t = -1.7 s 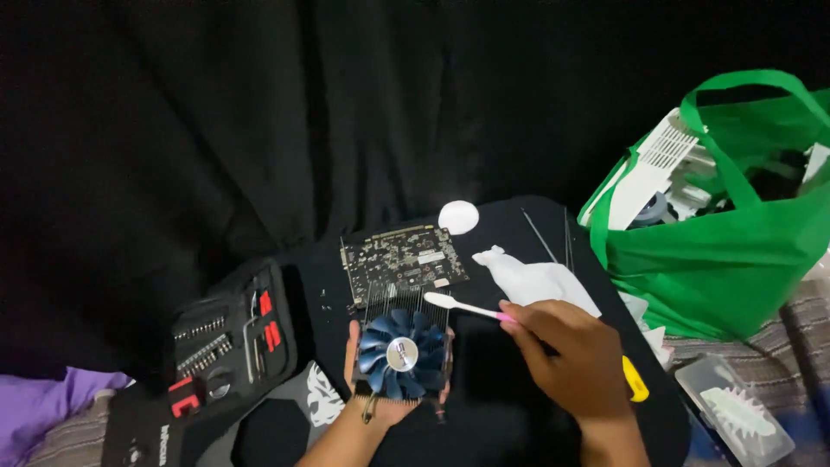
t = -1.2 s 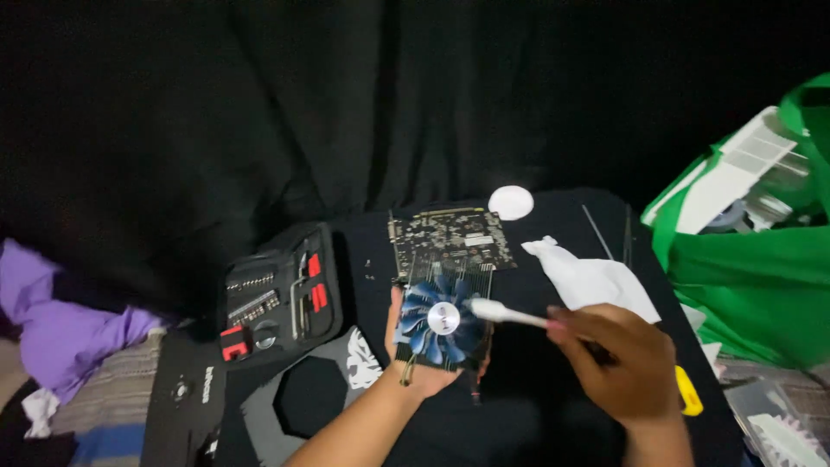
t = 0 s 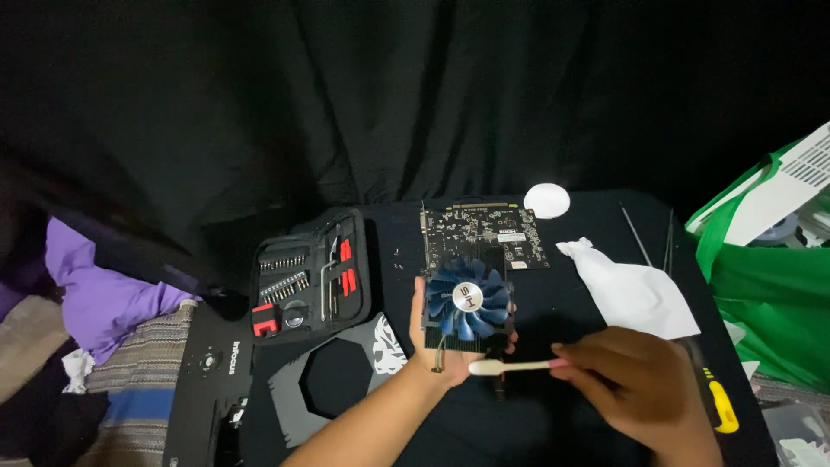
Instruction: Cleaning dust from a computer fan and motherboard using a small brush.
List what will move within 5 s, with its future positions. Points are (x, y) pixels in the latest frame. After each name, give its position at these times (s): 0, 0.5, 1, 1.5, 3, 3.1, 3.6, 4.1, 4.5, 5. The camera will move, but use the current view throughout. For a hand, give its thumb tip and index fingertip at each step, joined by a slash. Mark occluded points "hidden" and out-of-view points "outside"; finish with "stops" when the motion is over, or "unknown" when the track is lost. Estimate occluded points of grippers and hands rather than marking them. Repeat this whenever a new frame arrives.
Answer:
blue fan with black heatsink: (467, 297) (472, 297) (473, 299) (468, 295) (491, 282) (477, 275) (473, 278) stops
white and pink toothbrush: (542, 365) (531, 348) (534, 366) (538, 362) (573, 288) (594, 291) (586, 317) (580, 310) (612, 305) (593, 313)
left hand: (419, 278)/(503, 288) (421, 284)/(478, 265) (419, 284)/(506, 292) (412, 289)/(494, 279) (452, 303)/(475, 269) (462, 305)/(440, 254) (458, 304)/(440, 254) (452, 301)/(452, 257) (450, 301)/(438, 254) (449, 304)/(446, 258)
right hand: (555, 371)/(555, 361) (549, 352)/(546, 338) (547, 369)/(545, 361) (549, 368)/(546, 361) (580, 306)/(568, 293) (608, 306)/(581, 301) (604, 334)/(597, 322) (598, 326)/(592, 319) (633, 320)/(622, 314) (613, 325)/(606, 320)

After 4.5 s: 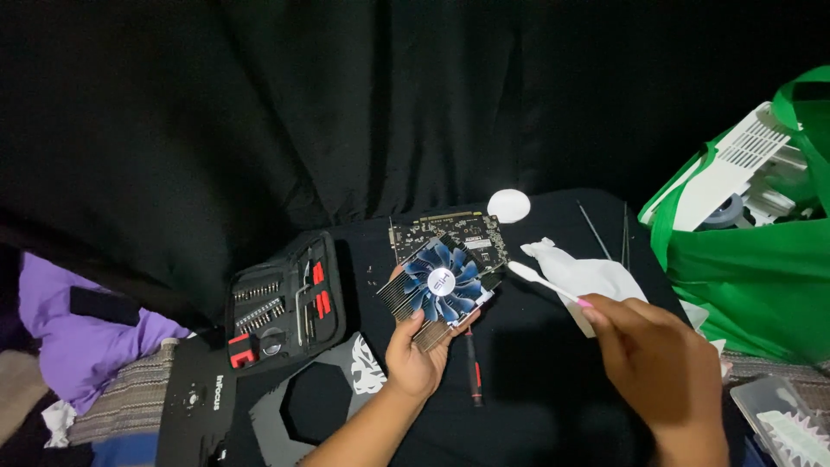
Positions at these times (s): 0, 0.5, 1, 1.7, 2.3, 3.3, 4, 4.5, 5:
blue fan with black heatsink: (438, 285) (442, 289) (454, 299) (451, 296) (456, 304) (487, 339) (456, 309) (479, 330) (484, 329)
white and pink toothbrush: (573, 298) (556, 308) (574, 289) (527, 297) (546, 289) (555, 290) (534, 302) (543, 308) (548, 303)
left hand: (421, 311)/(407, 266) (421, 314)/(415, 269) (428, 319)/(423, 267) (431, 324)/(419, 267) (426, 326)/(426, 269) (375, 324)/(463, 263) (409, 297)/(475, 284) (438, 304)/(506, 315) (442, 305)/(511, 319)
right hand: (593, 311)/(584, 306) (575, 318)/(570, 313) (594, 308)/(583, 295) (538, 314)/(533, 302) (560, 308)/(547, 296) (536, 319)/(526, 306) (538, 325)/(530, 316) (562, 324)/(548, 306) (562, 312)/(556, 299)

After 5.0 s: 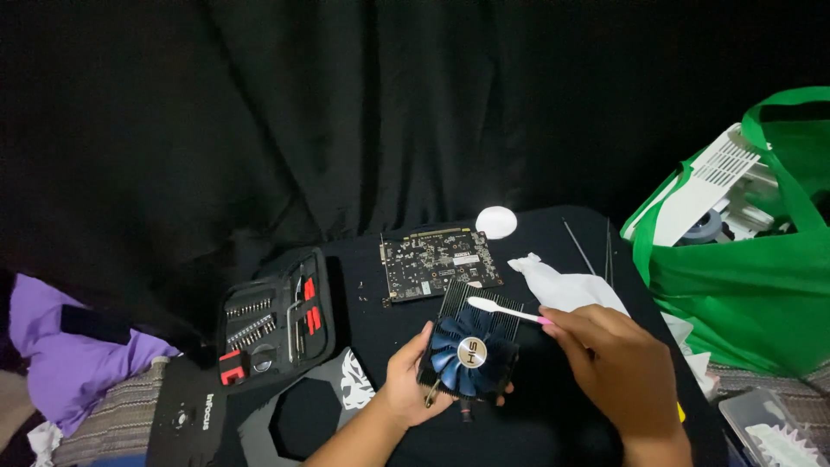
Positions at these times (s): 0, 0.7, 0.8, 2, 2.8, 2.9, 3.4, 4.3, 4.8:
blue fan with black heatsink: (473, 345) (474, 346) (483, 346) (471, 336) (437, 309) stops
white and pink toothbrush: (534, 318) (535, 318) (538, 316) (556, 301) (488, 337) (465, 340) (534, 346) (520, 358) (505, 379)
left hand: (432, 321)/(500, 335) (432, 324)/(487, 324) (438, 324)/(497, 334) (426, 315)/(487, 315) (385, 308)/(447, 285) (387, 309)/(443, 287) (396, 314)/(452, 292) (417, 328)/(456, 295) (417, 331)/(454, 298)
right hand: (548, 327)/(542, 314) (551, 331)/(540, 314) (553, 328)/(544, 314) (569, 306)/(562, 297) (484, 352)/(490, 306) (448, 366)/(468, 307) (501, 341)/(511, 335) (505, 330)/(475, 313) (477, 365)/(470, 324)

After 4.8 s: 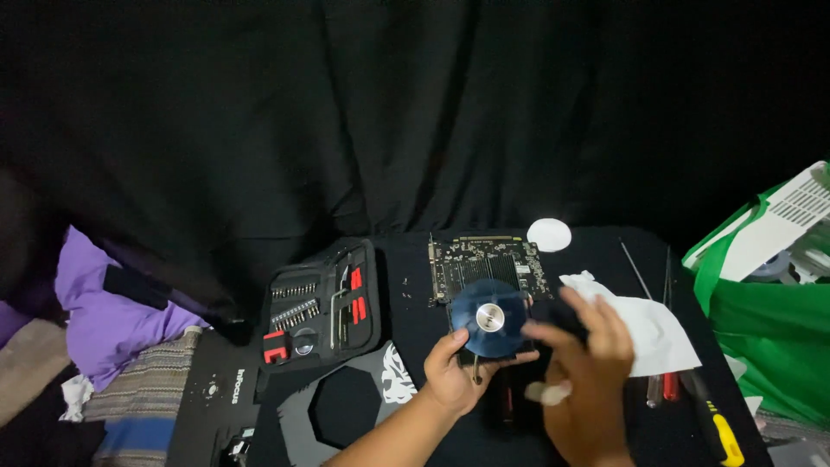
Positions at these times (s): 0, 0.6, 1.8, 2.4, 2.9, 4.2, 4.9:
blue fan with black heatsink: (488, 314) (490, 318) (492, 319) (491, 319) (492, 319) (502, 335) (503, 331)
white and pink toothbrush: (562, 390) (542, 391) (534, 393) (592, 373) (579, 324) (584, 330) (586, 326)
left hand: (467, 331)/(505, 304) (466, 333)/(498, 312) (469, 338)/(501, 322) (474, 335)/(505, 298) (481, 339)/(507, 300) (485, 347)/(515, 323) (484, 344)/(520, 326)
right hand: (532, 373)/(529, 331) (545, 374)/(517, 358) (549, 369)/(523, 341) (588, 343)/(573, 309) (572, 348)/(580, 326) (603, 346)/(589, 324) (605, 340)/(597, 322)

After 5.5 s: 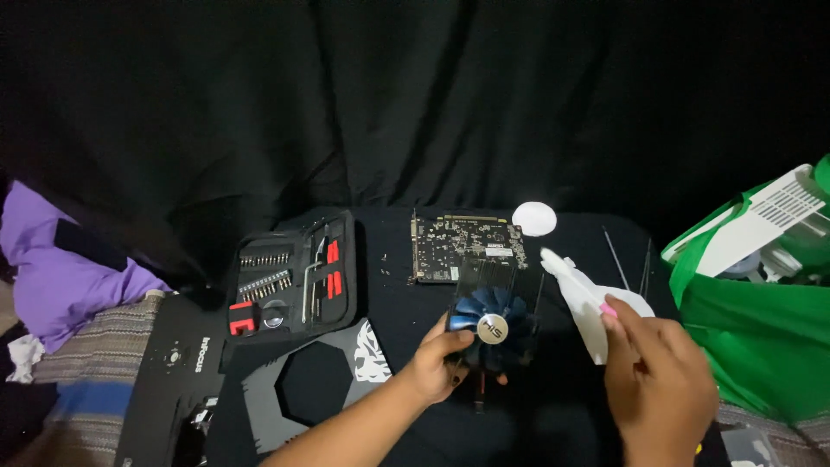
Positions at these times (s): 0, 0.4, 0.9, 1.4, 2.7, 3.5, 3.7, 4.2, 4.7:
blue fan with black heatsink: (492, 323) (490, 320) (485, 315) (497, 320) (500, 331) stops
white and pink toothbrush: (600, 305) (597, 307) (569, 312) stops
left hand: (470, 337)/(486, 311) (468, 332)/(491, 312) (465, 328)/(488, 311) (480, 337)/(493, 312) (478, 349)/(498, 312) (481, 353)/(499, 311) (483, 351)/(498, 310) (486, 353)/(501, 312) (485, 362)/(502, 312)
right hand: (613, 316)/(612, 301) (604, 322)/(601, 293) (584, 327)/(571, 303) (584, 328)/(579, 307) (586, 330)/(579, 324) (581, 327)/(573, 319) (580, 329)/(575, 322) (584, 331)/(583, 321) (583, 329)/(575, 321)

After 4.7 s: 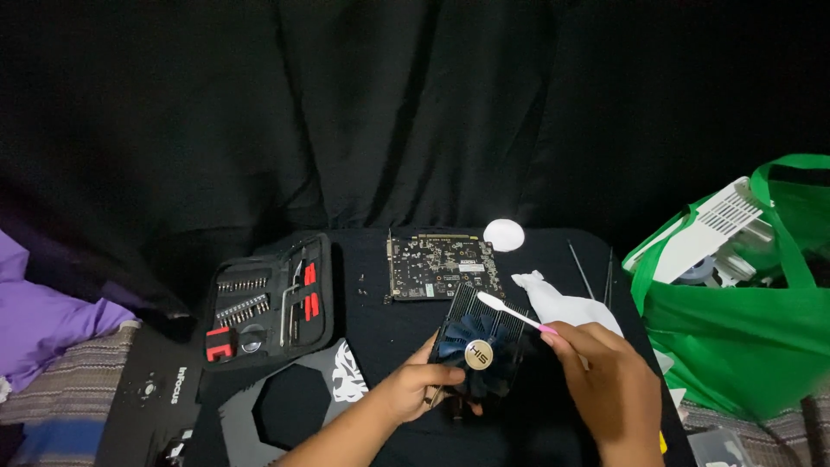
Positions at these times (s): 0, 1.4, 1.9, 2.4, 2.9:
blue fan with black heatsink: (480, 348) (476, 351) (466, 345) (457, 321) (470, 329)
white and pink toothbrush: (538, 326) (541, 329) (576, 319) (563, 320) (554, 322)
left hand: (461, 377)/(478, 327) (455, 381)/(478, 338) (424, 322)/(486, 351) (474, 361)/(471, 299) (481, 361)/(492, 326)
right hand: (553, 339)/(545, 332) (557, 340)/(551, 330) (591, 327)/(581, 325) (574, 332)/(569, 322) (566, 334)/(556, 325)

